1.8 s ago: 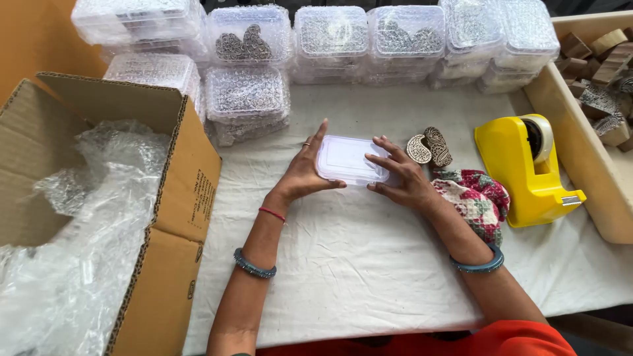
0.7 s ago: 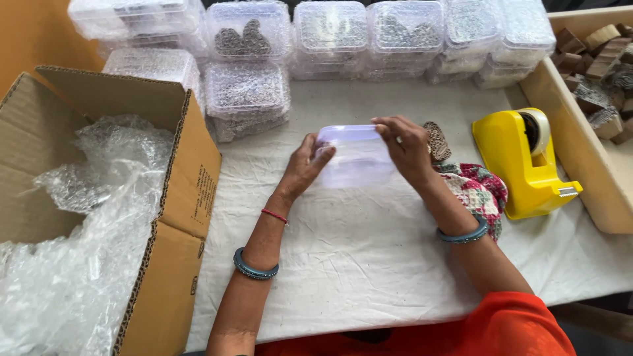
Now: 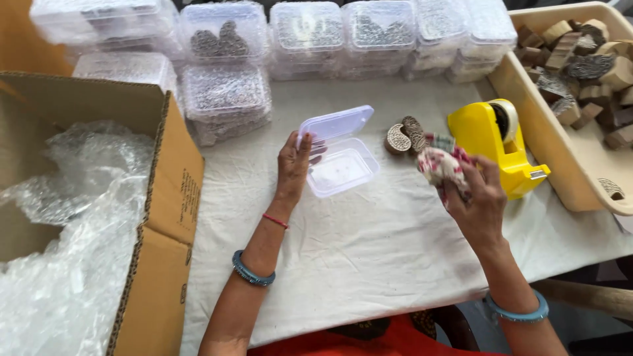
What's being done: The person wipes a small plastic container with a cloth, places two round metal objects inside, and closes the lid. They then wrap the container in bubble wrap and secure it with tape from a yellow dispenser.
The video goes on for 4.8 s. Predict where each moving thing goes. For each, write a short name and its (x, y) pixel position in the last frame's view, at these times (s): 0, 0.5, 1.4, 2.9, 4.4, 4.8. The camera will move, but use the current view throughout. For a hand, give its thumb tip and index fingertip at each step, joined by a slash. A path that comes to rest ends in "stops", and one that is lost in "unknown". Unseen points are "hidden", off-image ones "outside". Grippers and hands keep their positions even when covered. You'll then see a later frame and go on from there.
clear plastic container with hinged lid: (338, 153) (317, 136) (335, 177) (335, 142) (307, 137) (316, 149)
pink, white and green patterned cloth: (443, 166) (312, 172) (328, 129) (325, 172) (301, 179) (333, 162)
left hand: (306, 136)/(315, 138) (285, 136)/(301, 136) (304, 146)/(320, 138) (315, 146)/(324, 135) (279, 134)/(298, 130) (294, 138)/(308, 140)
right hand: (446, 184)/(455, 163) (316, 177)/(319, 159) (335, 146)/(341, 125) (327, 199)/(318, 184) (306, 199)/(297, 185) (342, 176)/(341, 169)

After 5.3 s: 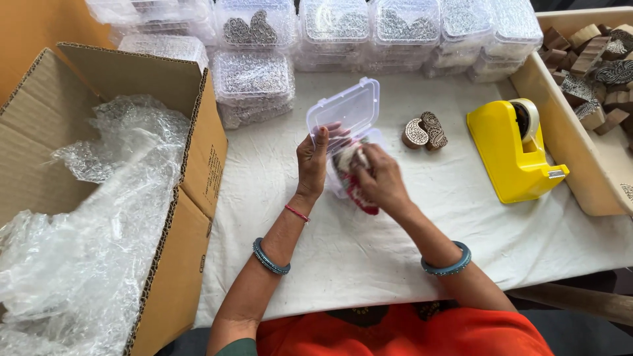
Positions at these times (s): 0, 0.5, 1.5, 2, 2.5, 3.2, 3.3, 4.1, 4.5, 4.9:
clear plastic container with hinged lid: (346, 131) (326, 127) (338, 137) (352, 133) (330, 124) (380, 136) (389, 140) (359, 142) (371, 136) (371, 135)
pink, white and green patterned cloth: (355, 174) (345, 201) (396, 160) (363, 175) (392, 169) (360, 209) (363, 210) (480, 192) stops
left hand: (321, 129)/(339, 125) (294, 116)/(313, 114) (301, 122)/(315, 130) (313, 129)/(332, 130) (295, 125)/(308, 122) (345, 142)/(351, 125) (355, 144)/(360, 126) (341, 121)/(322, 106) (367, 176)/(328, 119) (369, 189)/(336, 122)
right hand: (358, 164)/(359, 152) (361, 217)/(354, 209) (405, 143)/(395, 134) (395, 148)/(383, 145) (402, 152)/(395, 146) (360, 183)/(351, 178) (362, 187)/(356, 174) (456, 153)/(457, 138) (409, 141)/(421, 115) (411, 144)/(418, 118)

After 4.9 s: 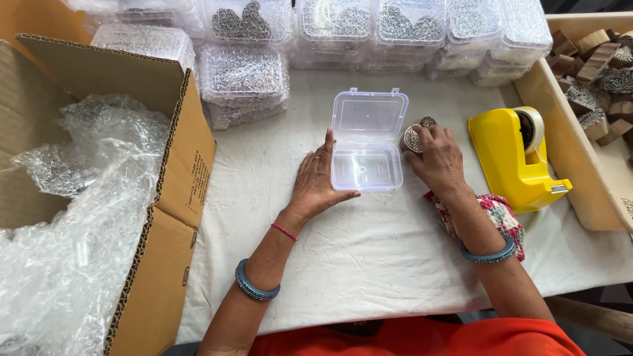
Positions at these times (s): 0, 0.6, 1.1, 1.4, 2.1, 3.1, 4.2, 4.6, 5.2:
clear plastic container with hinged lid: (367, 145) (371, 138) (371, 143) (370, 142) (370, 140) (369, 139) (366, 158) (366, 159) (366, 142)
light paisley-carved wooden block: (412, 139) (356, 165) (349, 164) (349, 164) (349, 164) (356, 162) (354, 160) (354, 160) (355, 141)
dark carved wooden block: (428, 124) (428, 124) (436, 131) (433, 132) (384, 156) (381, 159) (381, 161) (381, 161) (381, 140)
left hand: (363, 202)/(329, 130) (364, 196)/(336, 132) (360, 196)/(342, 138) (361, 197)/(341, 138) (364, 196)/(342, 142) (364, 178)/(349, 155) (324, 132)/(331, 119) (345, 157)/(343, 131) (347, 141)/(344, 113)
right hand: (408, 154)/(416, 127) (351, 177)/(359, 157) (422, 134)/(435, 124) (424, 146)/(443, 122) (379, 170)/(392, 158) (378, 178)/(389, 166) (417, 136)/(404, 133) (386, 170)/(391, 137) (388, 152)/(395, 123)

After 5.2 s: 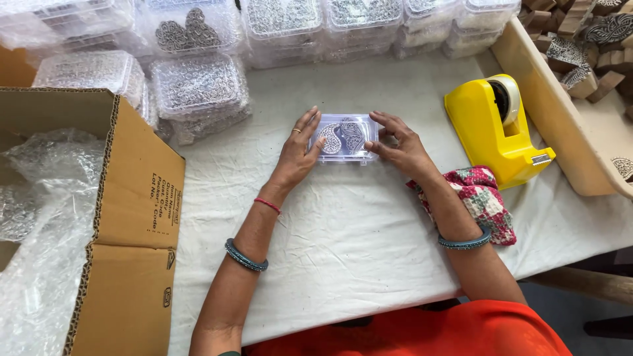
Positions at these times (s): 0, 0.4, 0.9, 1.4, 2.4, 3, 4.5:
clear plastic container with hinged lid: (343, 138) (347, 142) (347, 144) (347, 144) (348, 142) (345, 143) (328, 141)
light paisley-carved wooden block: (329, 139) (332, 143) (333, 145) (333, 146) (334, 147) (328, 145) (319, 148)
dark carved wooden block: (353, 136) (355, 138) (356, 141) (356, 142) (355, 139) (352, 144) (338, 145)
left hand: (324, 139)/(317, 111) (337, 179)/(328, 120) (337, 181)/(329, 124) (336, 179)/(329, 123) (341, 181)/(314, 112) (329, 171)/(307, 116) outside
right hand: (366, 146)/(370, 114) (366, 168)/(369, 119) (369, 171)/(372, 125) (366, 170)/(374, 127) (402, 194)/(402, 156) (444, 190)/(458, 158) (331, 144)/(333, 117)

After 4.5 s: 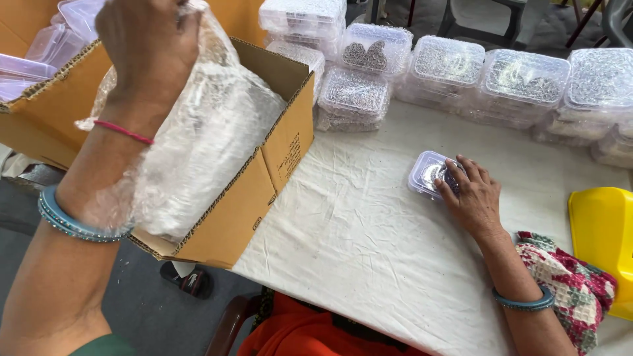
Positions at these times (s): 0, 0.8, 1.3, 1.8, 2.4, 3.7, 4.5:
clear plastic container with hinged lid: (437, 177) (451, 177) (451, 177) (451, 177) (451, 177) (451, 177) (440, 180)
sheet of bubble wrap: (193, 129) (185, 158) (332, 154) (460, 151) (430, 241) (445, 202) (446, 199)
left hand: (188, 8)/(179, 2) (189, 48)/(177, 53) unknown
right hand: (438, 181)/(450, 161) (266, 108)/(277, 109) (259, 81)/(264, 74) (475, 171)/(449, 139) (498, 203)/(494, 203) (513, 204)/(509, 216) (439, 219)/(436, 213)

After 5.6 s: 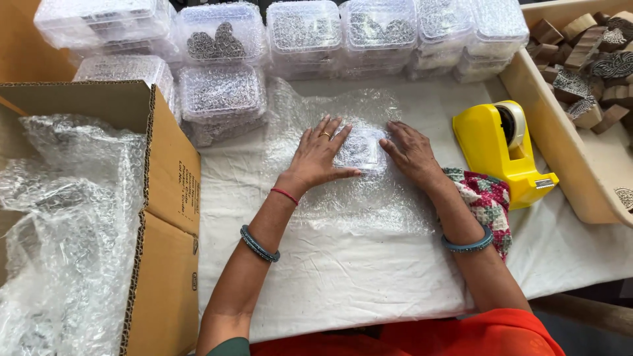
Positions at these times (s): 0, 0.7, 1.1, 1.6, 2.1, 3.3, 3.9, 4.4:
left hand: (363, 178)/(353, 125) (349, 177)/(335, 117) (346, 184)/(332, 121) (341, 187)/(323, 121) (339, 184)/(323, 120) (277, 165)/(273, 145) (338, 203)/(356, 186) (344, 182)/(344, 176)
right hand: (381, 142)/(389, 124) (364, 178)/(378, 120) (373, 184)/(386, 123) (374, 186)/(388, 123) (374, 183)/(387, 123) (391, 179)/(408, 116) (450, 129)/(458, 132) (398, 172)/(424, 139)

